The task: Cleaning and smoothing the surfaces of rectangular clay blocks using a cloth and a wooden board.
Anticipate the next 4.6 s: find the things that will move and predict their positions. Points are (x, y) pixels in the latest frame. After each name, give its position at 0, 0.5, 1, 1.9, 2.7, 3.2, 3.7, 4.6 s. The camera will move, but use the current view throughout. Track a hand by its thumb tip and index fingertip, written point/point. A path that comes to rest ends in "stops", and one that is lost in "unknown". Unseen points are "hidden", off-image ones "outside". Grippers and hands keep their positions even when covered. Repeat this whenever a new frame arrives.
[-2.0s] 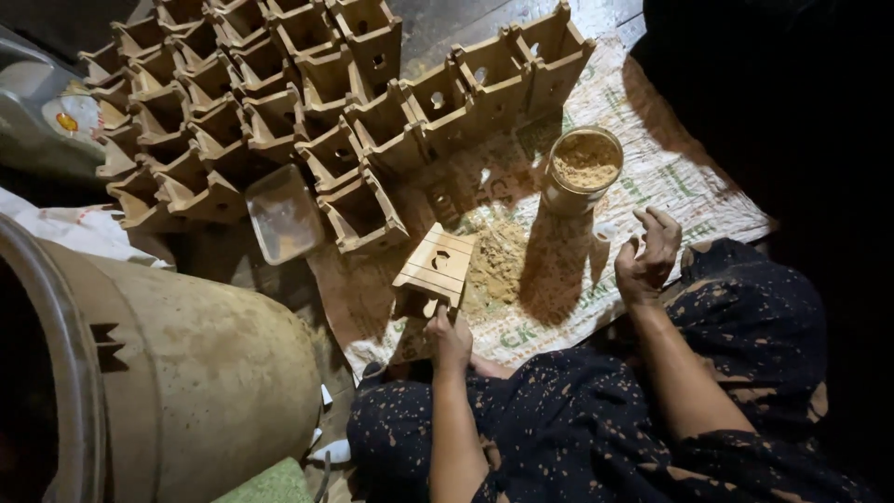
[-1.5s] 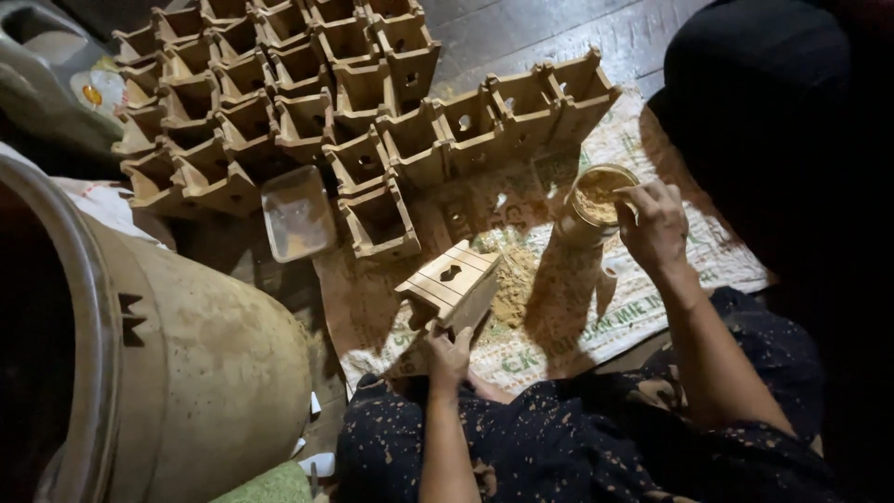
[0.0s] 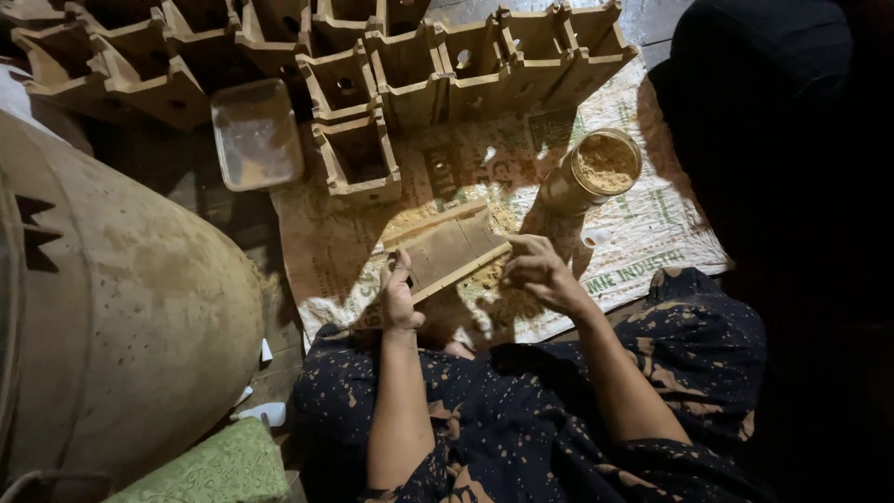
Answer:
left hand: (403, 241)/(395, 248) (419, 250)/(414, 251) (419, 256)/(418, 248) (462, 288)/(461, 281) (412, 268)/(414, 261) (440, 277)/(427, 289) (425, 265)/(424, 279) (425, 259)/(425, 267)
right hand: (505, 282)/(503, 277) (495, 284)/(496, 280) (495, 287)/(494, 281) (520, 226)/(520, 229) (515, 259)/(517, 254) (513, 264)/(521, 243) (524, 274)/(526, 255) (502, 278)/(513, 250)

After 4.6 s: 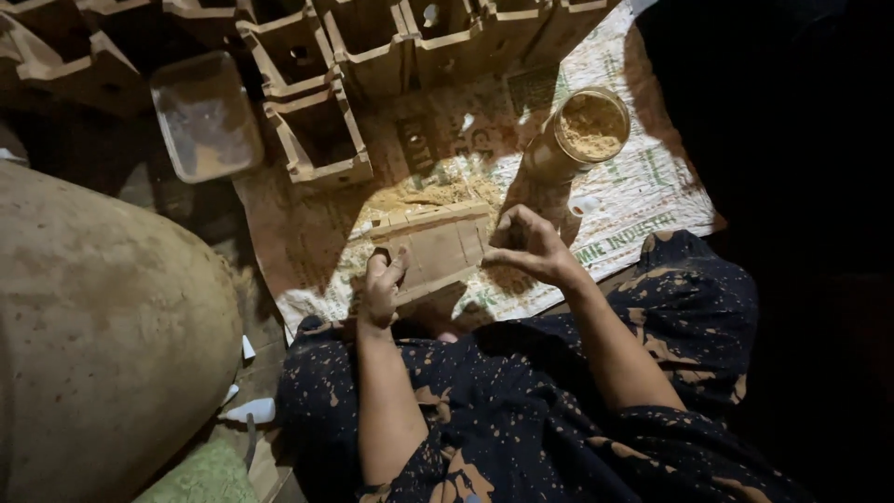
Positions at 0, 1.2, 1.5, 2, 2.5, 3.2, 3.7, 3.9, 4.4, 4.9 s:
left hand: (402, 247)/(403, 254) (402, 251)/(404, 258) (394, 252)/(398, 258) (386, 249)/(380, 245) (395, 247)/(387, 244) (400, 250)/(407, 254) (400, 250)/(399, 249) (400, 248)/(400, 246) (400, 248)/(393, 244) (402, 254)/(402, 248)
right hand: (481, 260)/(490, 230) (488, 233)/(494, 218) (573, 144)/(569, 150) (571, 145)/(585, 144) (529, 223)/(515, 211) (477, 259)/(490, 225) (483, 259)/(492, 223) (474, 268)/(489, 225) (483, 253)/(488, 223) (469, 256)/(484, 219)

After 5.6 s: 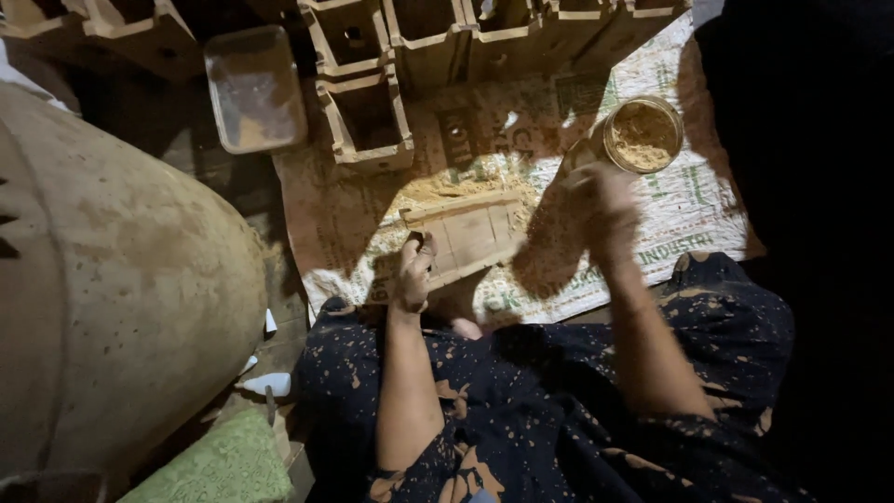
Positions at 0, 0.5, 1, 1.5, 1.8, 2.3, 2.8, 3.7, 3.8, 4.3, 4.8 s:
left hand: (428, 235)/(434, 235) (417, 234)/(423, 228) (421, 240)/(413, 228) (428, 239)/(421, 229) (429, 239)/(425, 231) (424, 225)/(428, 244) (440, 249)/(438, 225) (424, 230)/(442, 233) (422, 228)/(439, 240) (426, 212)/(438, 219) (432, 207)/(438, 206)
right hand: (576, 190)/(579, 174) (618, 145)/(626, 152) (513, 234)/(513, 244) (474, 262)/(469, 246) (467, 270)/(461, 246) (480, 262)/(478, 246) (475, 265)/(480, 197) (633, 136)/(640, 125) (622, 153)/(634, 134) (554, 202)/(560, 193) (470, 259)/(474, 228)

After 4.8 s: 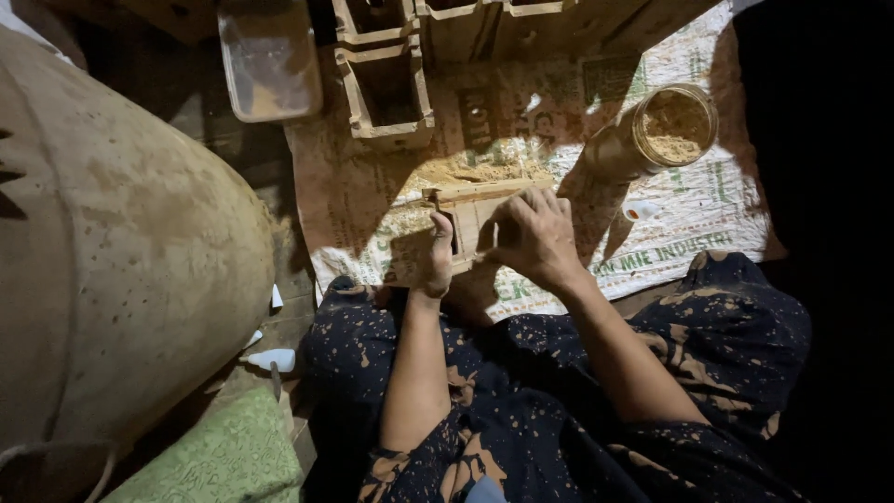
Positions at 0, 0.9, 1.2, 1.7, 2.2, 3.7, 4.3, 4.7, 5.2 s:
left hand: (454, 196)/(459, 196) (463, 239)/(445, 212) (444, 230)/(435, 224) (436, 237)/(425, 220) (439, 229)/(438, 225) (401, 238)/(405, 248) (436, 232)/(431, 248) (402, 236)/(414, 253) (401, 238)/(417, 255)
right hand: (487, 252)/(495, 220) (473, 254)/(483, 221) (620, 154)/(636, 162) (663, 147)/(664, 143) (492, 250)/(496, 252) (498, 237)/(527, 214) (523, 219)/(537, 208) (558, 224)/(561, 211) (543, 226)/(549, 211)

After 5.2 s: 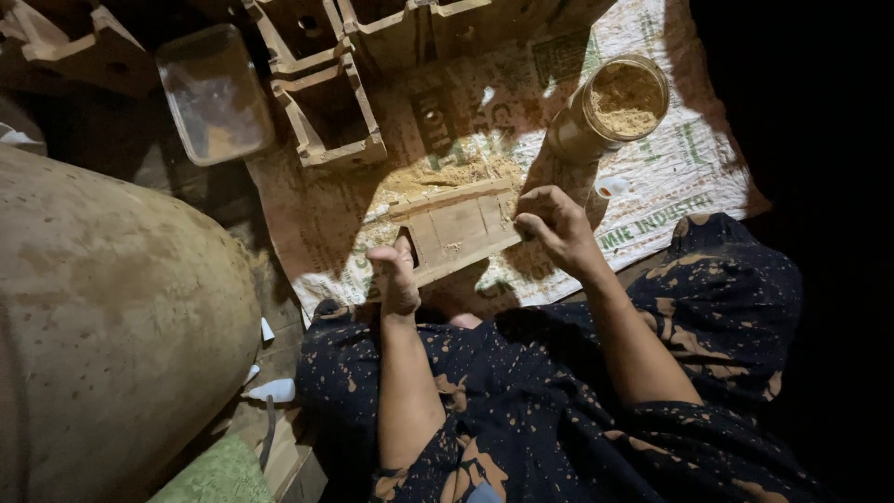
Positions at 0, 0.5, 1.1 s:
left hand: (374, 255)/(398, 267) (379, 251)/(396, 269) (408, 245)/(416, 248)
right hand: (514, 217)/(518, 200) (497, 230)/(504, 211) (469, 259)/(474, 208)

